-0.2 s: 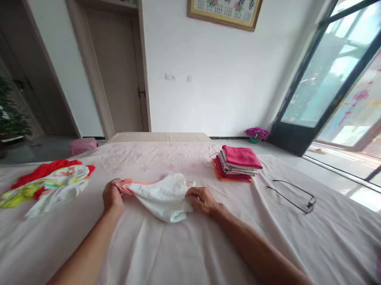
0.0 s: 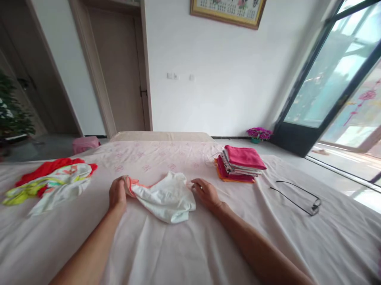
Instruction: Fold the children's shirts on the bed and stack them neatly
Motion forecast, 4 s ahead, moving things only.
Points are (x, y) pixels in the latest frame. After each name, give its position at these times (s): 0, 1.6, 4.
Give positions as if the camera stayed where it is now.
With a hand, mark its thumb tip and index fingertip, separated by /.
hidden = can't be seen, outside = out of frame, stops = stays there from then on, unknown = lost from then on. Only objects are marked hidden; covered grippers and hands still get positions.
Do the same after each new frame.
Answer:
white tank top with coral trim: (164, 198) (161, 187) (164, 191)
right hand: (196, 186)/(191, 184) (203, 183)/(198, 180) (204, 155)/(207, 159)

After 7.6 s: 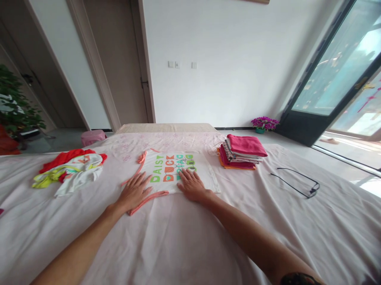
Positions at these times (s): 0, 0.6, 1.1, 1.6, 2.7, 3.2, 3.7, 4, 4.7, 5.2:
white tank top with coral trim: (169, 174) (169, 174) (170, 172) (175, 172) (177, 170) (176, 166) (177, 164) (176, 164) (176, 172) (176, 171)
left hand: (150, 188)/(151, 176) (120, 195)/(114, 194) (130, 183)/(126, 185) (145, 173)/(145, 171) (146, 179)/(148, 180) (145, 166)/(145, 168) (147, 170)/(146, 166) (141, 177)/(149, 175) (148, 172)/(145, 174) (155, 171)/(158, 167)
right hand: (178, 183)/(180, 171) (204, 178)/(204, 169) (205, 179)/(204, 170) (206, 178)/(204, 170) (216, 180)/(210, 181) (206, 163)/(204, 159) (208, 162)/(208, 158) (211, 170)/(209, 161) (203, 169)/(205, 167) (200, 165)/(199, 160)

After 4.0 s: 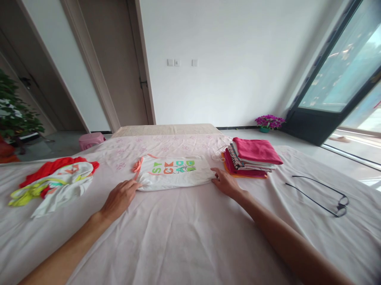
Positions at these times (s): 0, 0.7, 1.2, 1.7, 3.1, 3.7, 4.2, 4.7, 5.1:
white tank top with coral trim: (175, 173) (174, 183) (174, 183) (171, 181) (171, 183) (171, 184) (173, 187) stops
left hand: (132, 191)/(143, 187) (142, 185)/(139, 187) (149, 184)/(153, 179) (154, 195)/(154, 181) (149, 166)/(148, 164) (142, 173)/(145, 170) (133, 179)/(140, 179) (163, 181)/(165, 175) (154, 191)/(155, 179)
right hand: (215, 180)/(212, 169) (206, 179)/(208, 177) (202, 175)/(201, 169) (190, 190)/(190, 176) (182, 172)/(179, 170) (201, 164)/(198, 164) (210, 176)/(202, 176) (182, 177)/(182, 167) (202, 180)/(202, 172)

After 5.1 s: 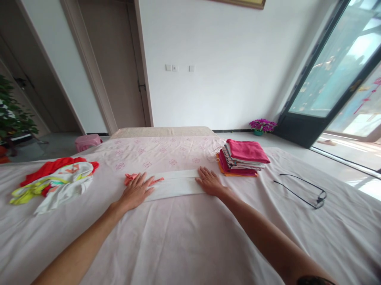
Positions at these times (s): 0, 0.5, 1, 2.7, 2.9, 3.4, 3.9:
white tank top with coral trim: (174, 184) (174, 184) (163, 186) (159, 186) (172, 183) (167, 184) (158, 186)
left hand: (153, 188)/(154, 177) (161, 189)/(163, 179) (159, 190)/(162, 179) (127, 180)/(134, 174) (136, 180)/(144, 175) (161, 187)/(163, 177) (147, 178)/(154, 173)
right hand: (198, 178)/(198, 171) (203, 175)/(208, 173) (191, 166)/(193, 167) (186, 179)/(184, 176) (196, 173)/(194, 169) (178, 171)/(176, 163) (162, 169)/(161, 165)

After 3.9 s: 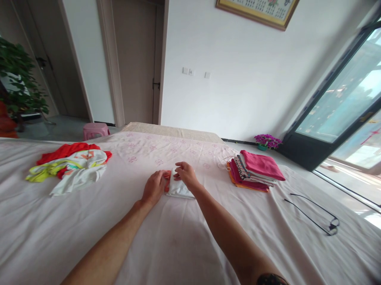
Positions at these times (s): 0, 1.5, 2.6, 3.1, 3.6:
white tank top with coral trim: (180, 187) (185, 181) (277, 156) (275, 162) (275, 162)
left hand: (164, 177)/(170, 173) (177, 187)/(175, 175) (169, 184)/(169, 174) (169, 184)/(169, 174) (141, 169)/(143, 161)
right hand: (177, 170)/(176, 165) (188, 177)/(188, 174) (265, 153)/(265, 153) (252, 161)/(249, 155) (250, 152)/(249, 146)

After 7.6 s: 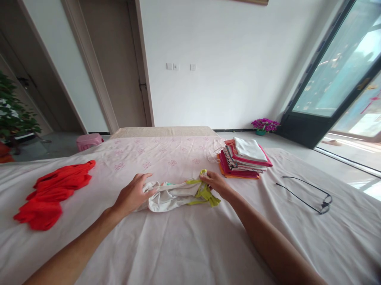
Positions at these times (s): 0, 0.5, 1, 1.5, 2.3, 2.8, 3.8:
white tank top with yellow-green trim: (180, 195) (171, 190) (171, 193) (173, 192) (161, 186) (154, 133) (155, 194)
left hand: (154, 187)/(152, 175) (134, 174)/(135, 177) (140, 188)/(143, 177) (140, 179)/(144, 179) (110, 162)/(111, 160) (94, 123)/(93, 123) (100, 210)/(109, 213)
right hand: (199, 177)/(202, 182) (208, 171)/(212, 175) (207, 168)/(208, 173) (210, 166)/(210, 170) (210, 158)/(215, 163) (208, 118)/(206, 123) (214, 194)/(206, 194)

